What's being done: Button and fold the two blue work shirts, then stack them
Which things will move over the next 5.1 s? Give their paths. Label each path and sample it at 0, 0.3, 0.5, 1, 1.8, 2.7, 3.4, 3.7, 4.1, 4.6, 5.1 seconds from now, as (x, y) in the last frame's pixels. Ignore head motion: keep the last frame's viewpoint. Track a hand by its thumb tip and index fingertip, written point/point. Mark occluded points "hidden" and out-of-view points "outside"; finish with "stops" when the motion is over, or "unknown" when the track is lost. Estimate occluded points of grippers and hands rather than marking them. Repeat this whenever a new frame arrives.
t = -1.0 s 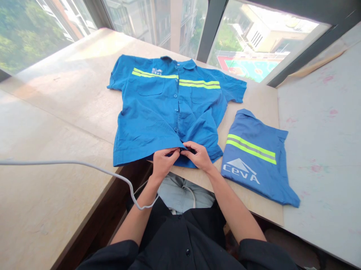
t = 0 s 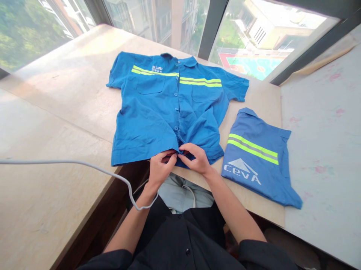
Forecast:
left hand: (177, 155)/(178, 153) (175, 156)/(178, 157) (175, 158)/(175, 158) (176, 157)/(176, 157) (174, 161)/(177, 164) (176, 156)/(178, 159) (177, 161)/(181, 160) (177, 162)/(180, 166) (177, 161)/(179, 163) (177, 160)/(179, 164) (175, 160)/(177, 167)

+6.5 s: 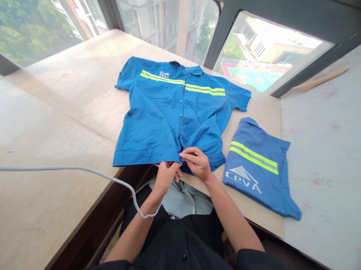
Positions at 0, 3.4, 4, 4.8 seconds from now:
bright blue work shirt with reflective stripes: (180, 116) (172, 115) (171, 116) (174, 116)
left hand: (182, 161)/(181, 167) (97, 146)/(85, 145) (157, 137)/(160, 128) (169, 135)/(170, 130)
right hand: (185, 157)/(179, 155) (226, 166)/(233, 152) (191, 144)/(183, 133) (180, 133)/(180, 137)

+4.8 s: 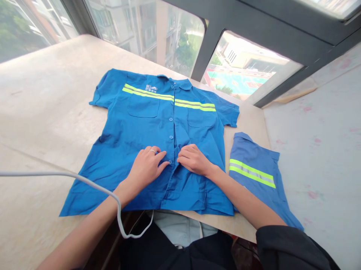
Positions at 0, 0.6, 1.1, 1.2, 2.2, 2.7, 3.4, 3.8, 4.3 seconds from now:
left hand: (166, 162)/(165, 154) (169, 163)/(170, 164) (177, 164)/(174, 164) (174, 163)/(174, 164) (174, 163)/(174, 165) (171, 162)/(174, 164) (167, 164)/(170, 157) (168, 163)/(167, 159) (168, 162)/(169, 160)
right hand: (179, 159)/(179, 162) (178, 164)/(173, 164) (181, 164)/(173, 162) (180, 164)/(174, 163) (180, 165)/(172, 161) (180, 165)/(173, 161) (172, 163)/(171, 161) (172, 162)/(171, 161) (172, 161)/(174, 162)

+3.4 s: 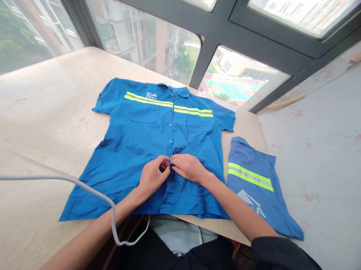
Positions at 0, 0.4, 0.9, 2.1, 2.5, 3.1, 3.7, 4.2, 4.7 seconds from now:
left hand: (167, 168)/(170, 161) (169, 166)/(167, 163) (168, 166)/(169, 164) (168, 163)/(170, 164) (169, 165)/(172, 165) (168, 164)/(170, 164) (168, 167)/(172, 167) (168, 165)/(171, 164) (169, 162)/(163, 163)

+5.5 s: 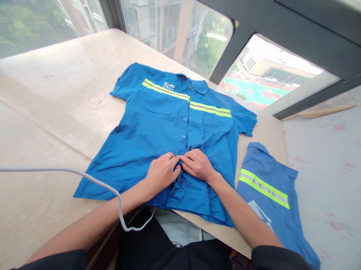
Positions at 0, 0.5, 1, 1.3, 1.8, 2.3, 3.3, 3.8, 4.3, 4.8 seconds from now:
right hand: (182, 163)/(179, 158) (182, 161)/(179, 160) (184, 161)/(180, 162) (183, 161)/(179, 161) (184, 161)/(179, 161) (184, 160)/(180, 161) (181, 166)/(182, 166) (181, 163)/(181, 164) stops

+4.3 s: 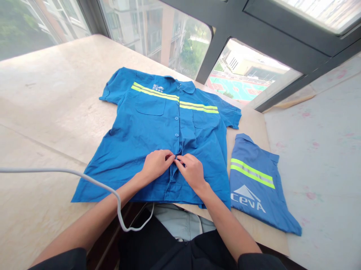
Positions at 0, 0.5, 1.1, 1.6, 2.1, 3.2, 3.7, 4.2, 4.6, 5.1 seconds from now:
left hand: (173, 156)/(174, 158) (173, 155)/(174, 158) (171, 156)/(172, 159) (174, 160)/(176, 153) (170, 157)/(175, 148) (160, 173)/(163, 152) (168, 144)/(166, 141) (172, 141)/(172, 140) (173, 141)/(171, 141) (170, 137)/(172, 140)
right hand: (176, 160)/(175, 159) (176, 160)/(175, 161) (175, 159)/(175, 156) (187, 162)/(188, 148) (186, 149)/(178, 141) (188, 141)/(182, 141) (187, 142)/(183, 145) (183, 146)/(179, 144) (181, 143)/(183, 144) (177, 134)/(172, 134)

